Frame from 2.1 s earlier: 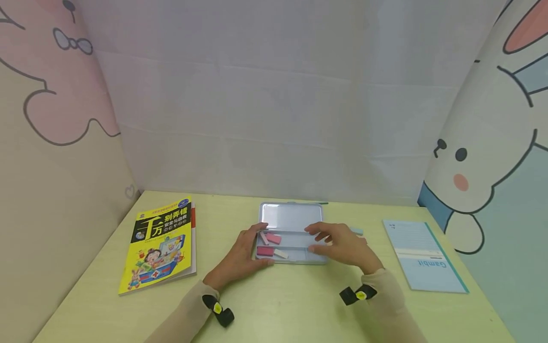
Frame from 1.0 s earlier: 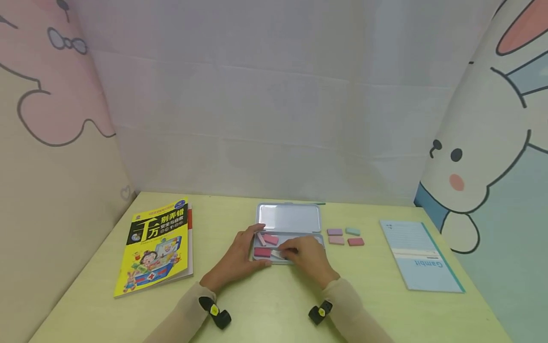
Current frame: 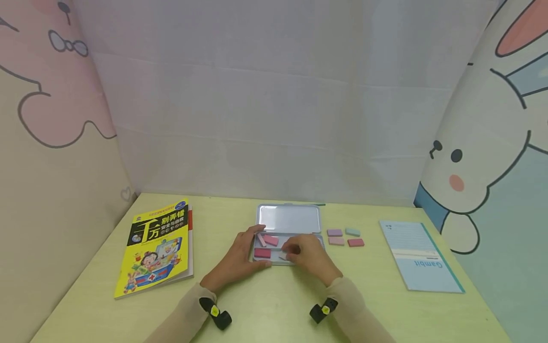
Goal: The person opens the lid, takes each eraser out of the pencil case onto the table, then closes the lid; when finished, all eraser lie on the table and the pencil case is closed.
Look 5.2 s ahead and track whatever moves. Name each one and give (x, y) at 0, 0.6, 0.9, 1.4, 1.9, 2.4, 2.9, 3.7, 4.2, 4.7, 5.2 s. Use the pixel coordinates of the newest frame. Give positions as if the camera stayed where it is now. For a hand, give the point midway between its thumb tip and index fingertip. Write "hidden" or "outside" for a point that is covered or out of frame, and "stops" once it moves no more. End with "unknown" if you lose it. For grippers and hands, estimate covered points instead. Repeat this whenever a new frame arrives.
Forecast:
white eraser: (283, 255) (303, 247) (319, 248) (338, 251) stops
right hand: (284, 253) (297, 242) (313, 242) (334, 250) (336, 253) (338, 245) (333, 227) (301, 227) (285, 236) (276, 238) (264, 242)

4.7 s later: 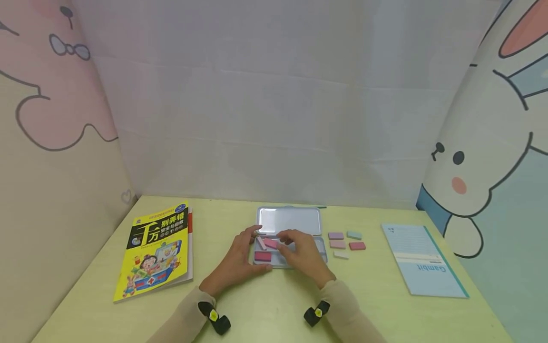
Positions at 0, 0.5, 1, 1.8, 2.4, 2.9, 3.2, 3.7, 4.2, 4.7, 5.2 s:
pale pink eraser: (261, 243) (261, 243) (262, 243) (265, 241) (290, 236) (311, 237) (321, 240) (340, 245) (359, 252) stops
right hand: (276, 241) (264, 245) (261, 247) (270, 242) (295, 233) (315, 235) (324, 237) (344, 243) (363, 248) stops

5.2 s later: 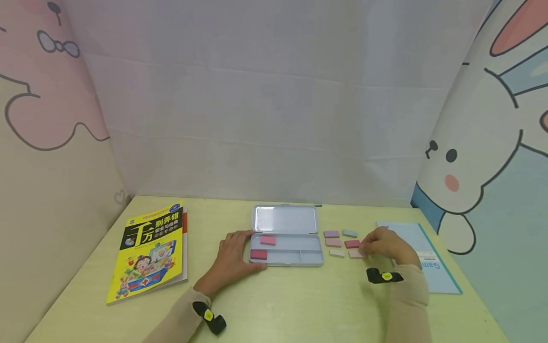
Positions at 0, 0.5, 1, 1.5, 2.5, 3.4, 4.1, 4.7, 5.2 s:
right hand: (360, 247) (350, 238) (331, 235) (306, 243) (276, 257) (266, 259) (264, 249) (259, 254) (262, 249)

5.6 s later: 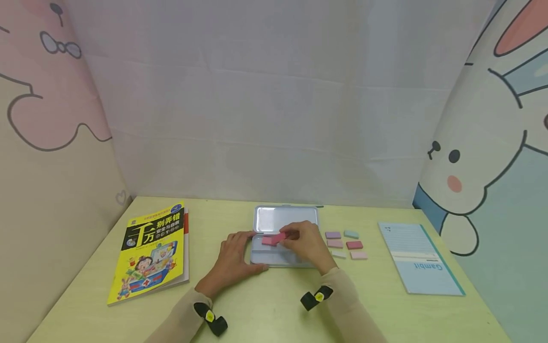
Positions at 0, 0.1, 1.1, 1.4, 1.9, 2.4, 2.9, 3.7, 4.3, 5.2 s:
dark pink eraser: (277, 239) (281, 236) (334, 245) (336, 253) (339, 261) (340, 261) (339, 261) hidden hidden (340, 261)
right hand: (279, 239) (281, 236) (335, 245) (338, 255) (340, 262) (342, 263) (334, 255) (305, 242) (291, 238) (279, 240)

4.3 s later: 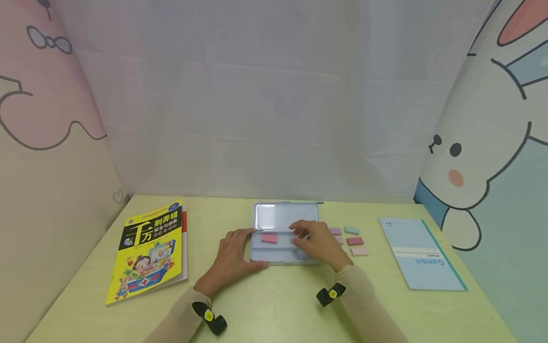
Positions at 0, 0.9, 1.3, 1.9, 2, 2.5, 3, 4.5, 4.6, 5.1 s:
bright pink eraser: (269, 238) (269, 238) (269, 238) (269, 239) (269, 239) (269, 240) (270, 240) (302, 241) (307, 241) (324, 241)
right hand: (290, 236) (278, 238) (276, 239) (274, 239) (274, 240) (273, 241) (273, 240) (303, 241) (308, 240) (326, 239)

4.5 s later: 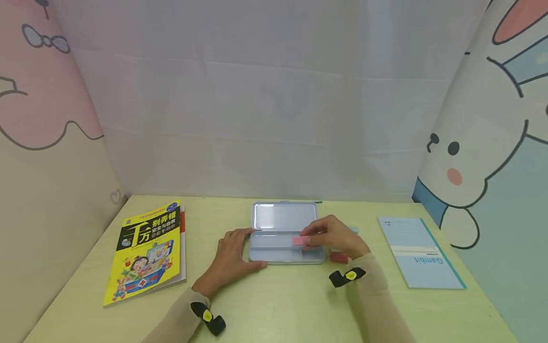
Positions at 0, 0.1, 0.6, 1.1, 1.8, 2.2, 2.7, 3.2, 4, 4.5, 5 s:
bright pink eraser: (301, 240) (306, 240) (323, 240) (342, 249) (358, 256) (360, 259) stops
right hand: (302, 240) (307, 240) (325, 239) (343, 246) (360, 253) (361, 255) (362, 256) (365, 253) (363, 237) (354, 221) (343, 209)

